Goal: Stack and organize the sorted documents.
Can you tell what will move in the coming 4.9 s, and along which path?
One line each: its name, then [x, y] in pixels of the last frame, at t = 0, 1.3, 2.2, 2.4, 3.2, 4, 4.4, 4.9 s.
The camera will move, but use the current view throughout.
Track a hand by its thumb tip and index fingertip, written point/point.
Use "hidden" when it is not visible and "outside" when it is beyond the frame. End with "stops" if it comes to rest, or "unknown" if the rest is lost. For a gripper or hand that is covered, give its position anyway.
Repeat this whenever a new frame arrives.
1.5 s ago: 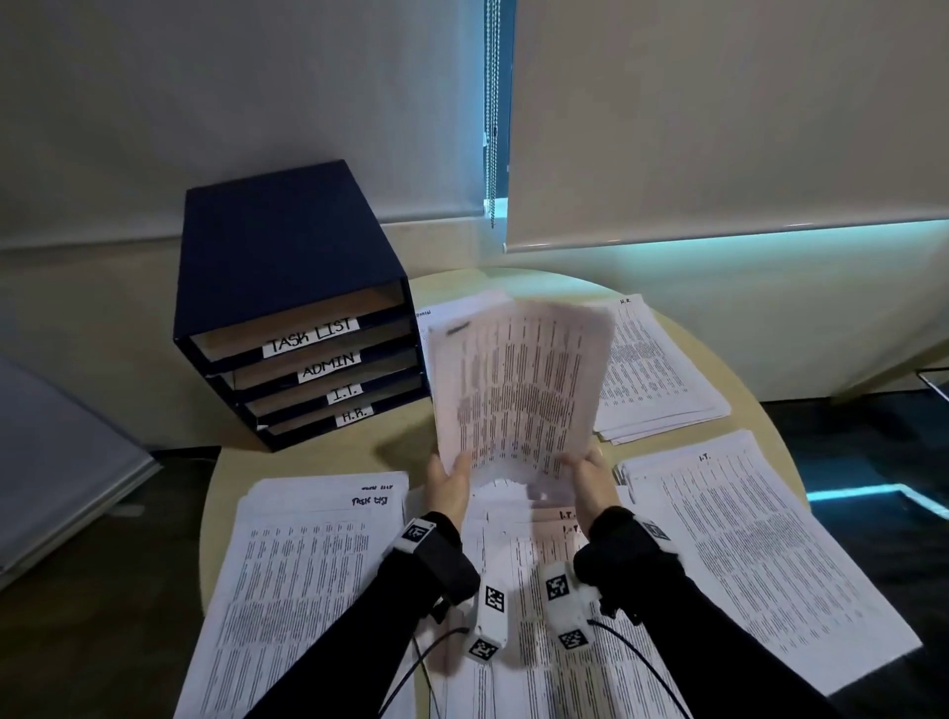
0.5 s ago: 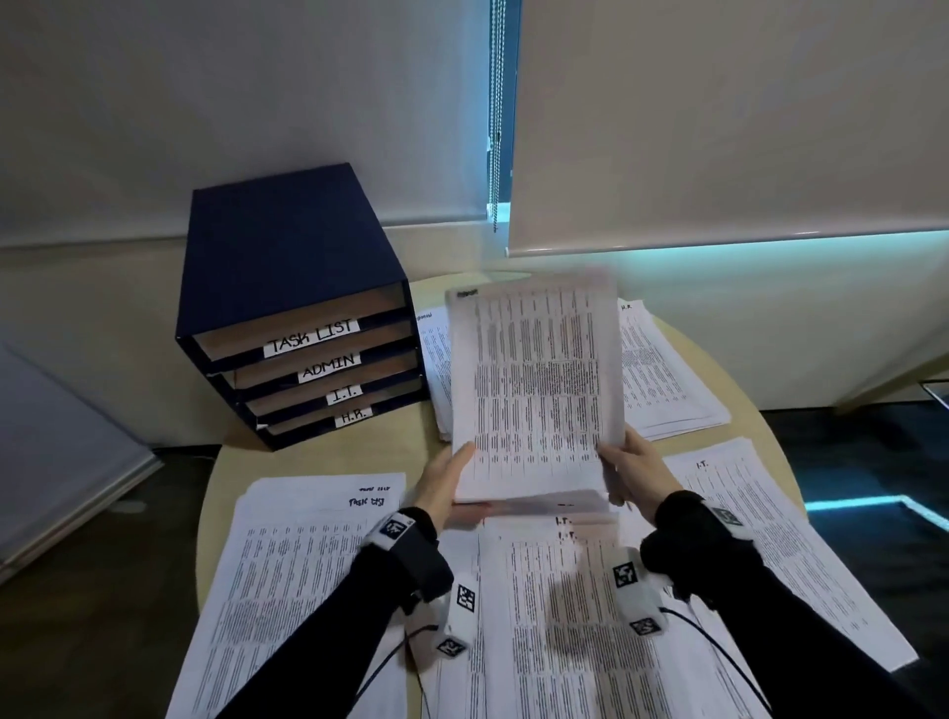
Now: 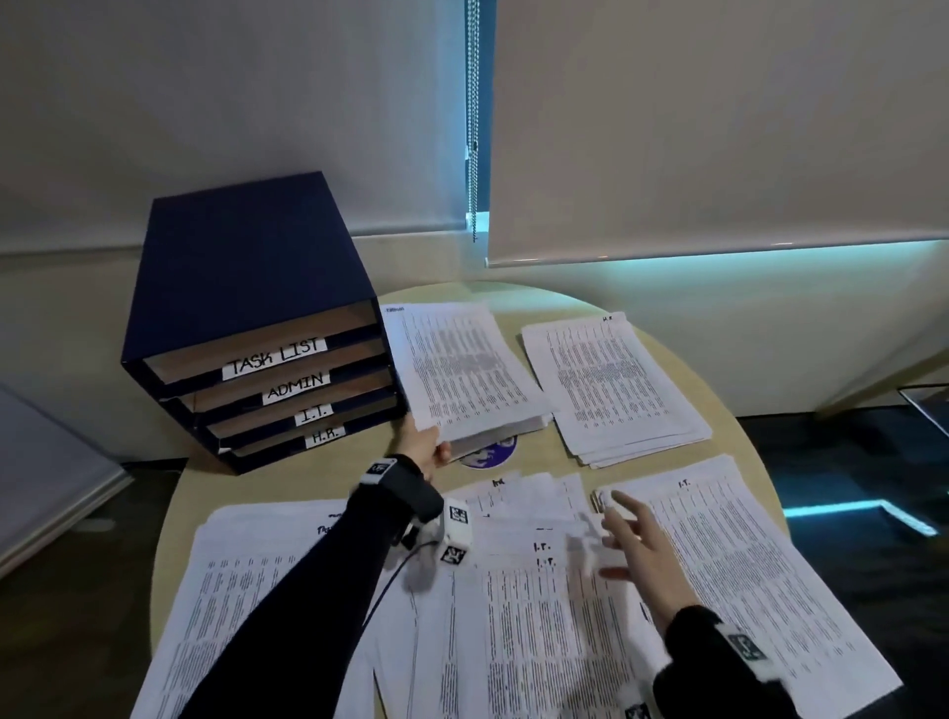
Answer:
I.T. paper stack: [556, 645] outside outside outside outside outside outside outside
left hand: [428, 436]/[427, 413] [487, 555]/[486, 559] [475, 569]/[475, 562] [472, 582]/[470, 571] [489, 573]/[498, 563] [475, 567]/[479, 568] [463, 573]/[475, 506] [464, 574]/[464, 548]
right hand: [609, 509]/[607, 491] [588, 585]/[592, 586] [578, 621]/[574, 622] [578, 628]/[575, 632] [578, 620]/[575, 622] [575, 654]/[569, 638] [560, 629]/[556, 622] [555, 623]/[551, 618]

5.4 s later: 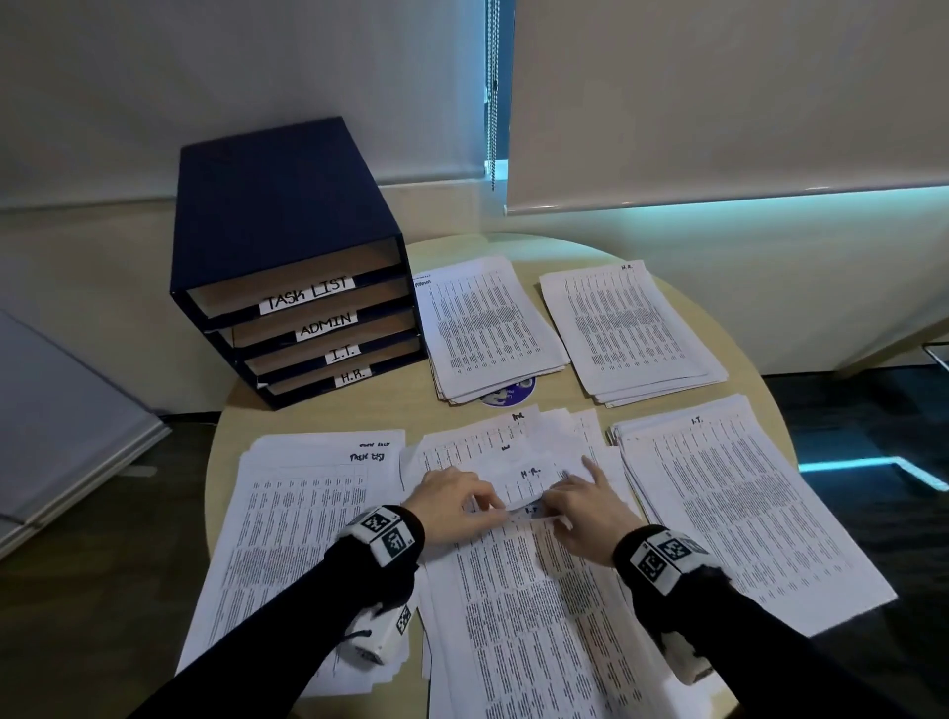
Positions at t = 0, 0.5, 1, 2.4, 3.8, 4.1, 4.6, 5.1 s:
I.T. paper stack: [534, 606] [536, 618] [530, 628] [522, 626] [527, 594] [515, 591] [522, 612] [539, 615]
printed I.T. sheet: hidden [494, 518] [480, 526] [483, 543] [444, 304] [462, 339] [459, 341] [446, 353]
left hand: [509, 510]/[494, 515] [445, 505]/[439, 491] [436, 511]/[442, 492] [453, 520]/[456, 501] [340, 320]/[347, 306] [363, 354]/[370, 333] [358, 356]/[361, 336] [351, 355]/[356, 342]
right hand: [555, 517]/[541, 515] [557, 534]/[542, 533] [551, 553]/[547, 550] [553, 580]/[540, 562] [588, 502]/[574, 500] [570, 502]/[562, 498] [567, 536]/[575, 533] [589, 528]/[586, 528]

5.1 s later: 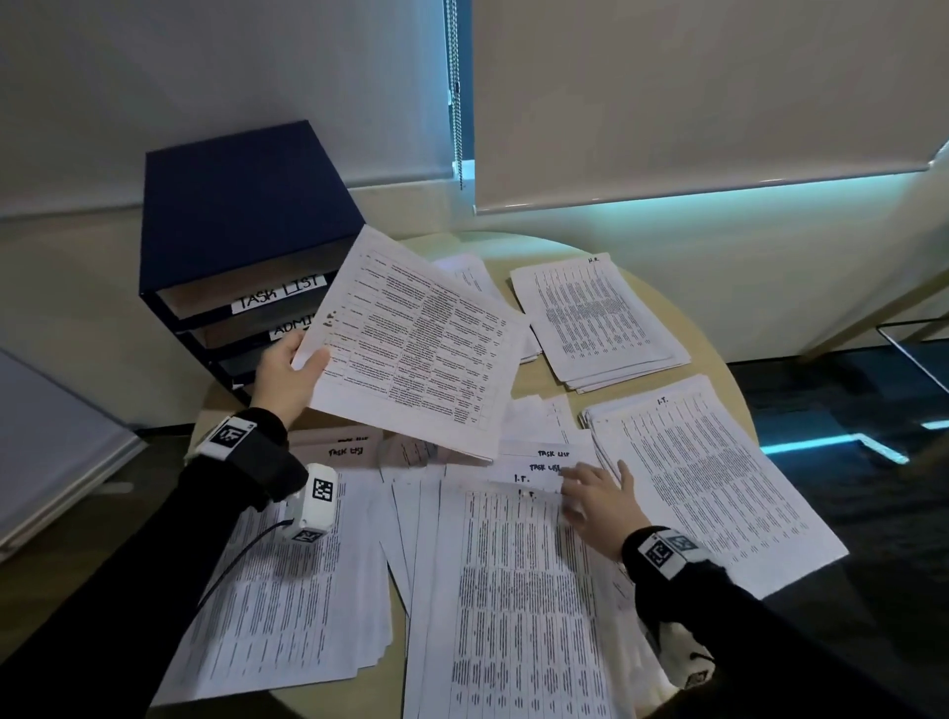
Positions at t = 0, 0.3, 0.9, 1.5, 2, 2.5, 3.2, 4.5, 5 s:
I.T. paper stack: [519, 593] [520, 597] [516, 595] [509, 584] [515, 592] [509, 576] [512, 598] [508, 594] [528, 594]
printed I.T. sheet: [417, 344] [412, 340] [413, 345] [420, 354] [460, 420] [483, 434] [483, 434] hidden hidden
printed I.T. sheet: hidden hidden hidden hidden hidden hidden hidden [485, 373] [459, 416]
left hand: [324, 350]/[328, 337] [320, 351]/[323, 337] [319, 355]/[321, 344] [321, 361]/[327, 350] [397, 387]/[404, 373] [469, 446]/[468, 445] [471, 478]/[463, 488] [385, 342]/[403, 325] [387, 383]/[404, 369]
right hand: [563, 506]/[561, 508] [573, 555]/[555, 520] [570, 534]/[555, 524] [577, 515]/[562, 512] [593, 467]/[566, 472] [580, 498]/[572, 504] [573, 505]/[567, 511] [583, 507]/[572, 513] [585, 480]/[578, 482]

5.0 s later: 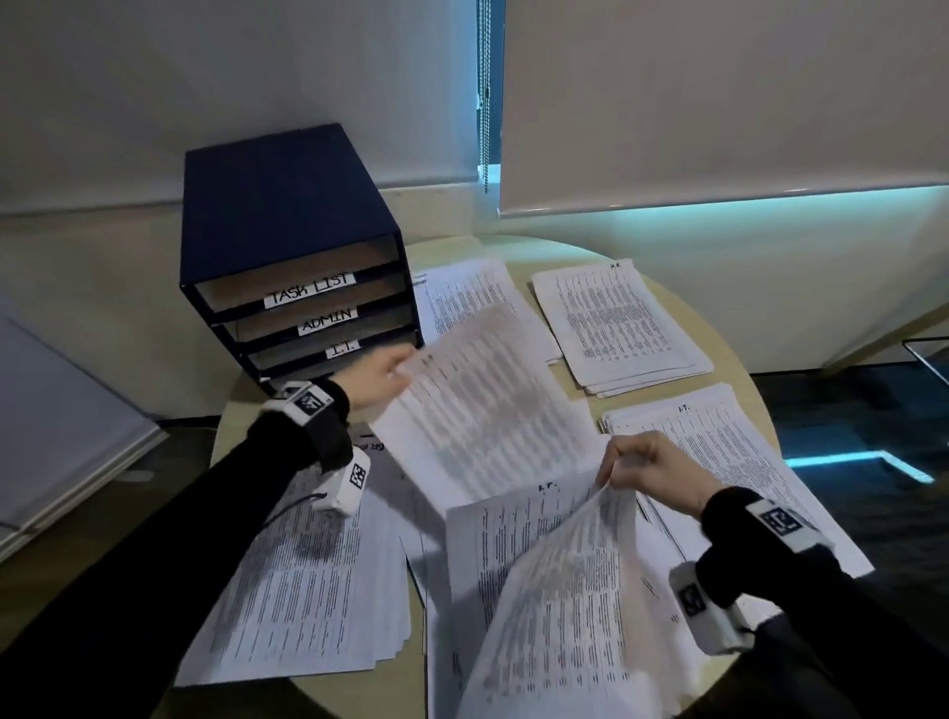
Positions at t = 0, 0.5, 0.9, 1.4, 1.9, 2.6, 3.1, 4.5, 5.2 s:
I.T. paper stack: [549, 593] [508, 569] [516, 567] [522, 576] [526, 574] [525, 569] [527, 572] [545, 440] [518, 388]
printed I.T. sheet: [482, 415] [505, 444] [507, 438] [503, 447] [508, 448] [513, 437] [518, 441] hidden hidden
left hand: [413, 380]/[430, 367] [455, 460]/[455, 457] [463, 447]/[456, 452] [458, 449]/[465, 447] [466, 459]/[451, 460] [485, 474]/[493, 458] [465, 465]/[463, 448] [461, 368]/[461, 362] [447, 365]/[432, 340]
right hand: [608, 483]/[601, 485] [562, 488]/[572, 458] [569, 470]/[578, 458] [555, 478]/[554, 480] [562, 481]/[571, 460] [553, 470]/[564, 473] [570, 481]/[578, 460] [619, 385]/[637, 387] [567, 374]/[586, 346]

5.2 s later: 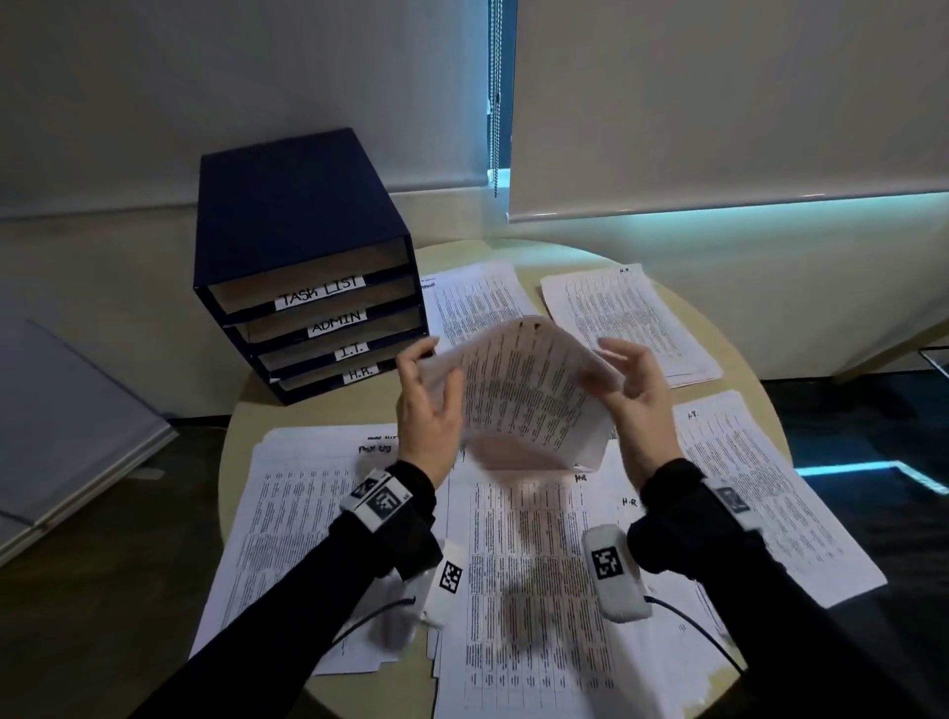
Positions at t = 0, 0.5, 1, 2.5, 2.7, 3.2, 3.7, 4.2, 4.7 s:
I.T. paper stack: [525, 391] [519, 373] [512, 338] [741, 502] stops
H.R. paper stack: [531, 586] [531, 586] [531, 586] [543, 592] [544, 585] [544, 599] [541, 597] [546, 591] [549, 604]
left hand: [454, 368]/[439, 343] [465, 375]/[437, 361] [445, 332]/[414, 331] [525, 496]/[526, 494] [531, 494]/[527, 494] [525, 505]/[525, 504] [498, 509]/[534, 492] [520, 503]/[522, 499] [524, 511]/[528, 511]
right hand: [574, 379]/[594, 351] [567, 391]/[579, 381] [573, 364]/[576, 344] [617, 488]/[626, 497] [608, 486]/[616, 504] [602, 513]/[606, 512] [603, 494]/[606, 485] [604, 487]/[606, 494] [591, 516]/[598, 527]

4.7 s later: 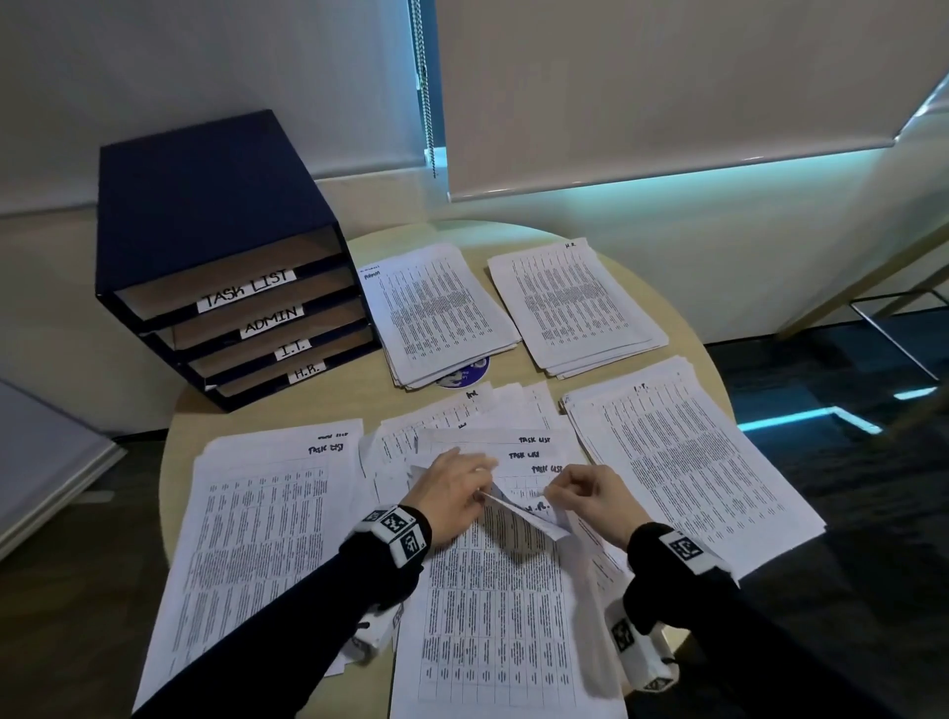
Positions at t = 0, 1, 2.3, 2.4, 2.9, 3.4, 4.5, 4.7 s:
H.R. paper stack: [497, 590] [504, 563] [504, 563] [503, 563] [504, 568] [491, 557] [522, 548] [520, 555]
left hand: [481, 495]/[486, 495] [458, 438]/[452, 418] [453, 449]/[453, 430] [453, 446]/[449, 429] [459, 447]/[450, 430] [437, 382]/[446, 385] [444, 393]/[450, 362] [437, 437]/[437, 417]
right hand: [545, 493]/[553, 503] [553, 513]/[546, 496] [544, 504]/[536, 491] [544, 505]/[536, 491] [542, 510]/[535, 493] [551, 509]/[556, 506] [579, 481]/[570, 479] [568, 494]/[561, 487]

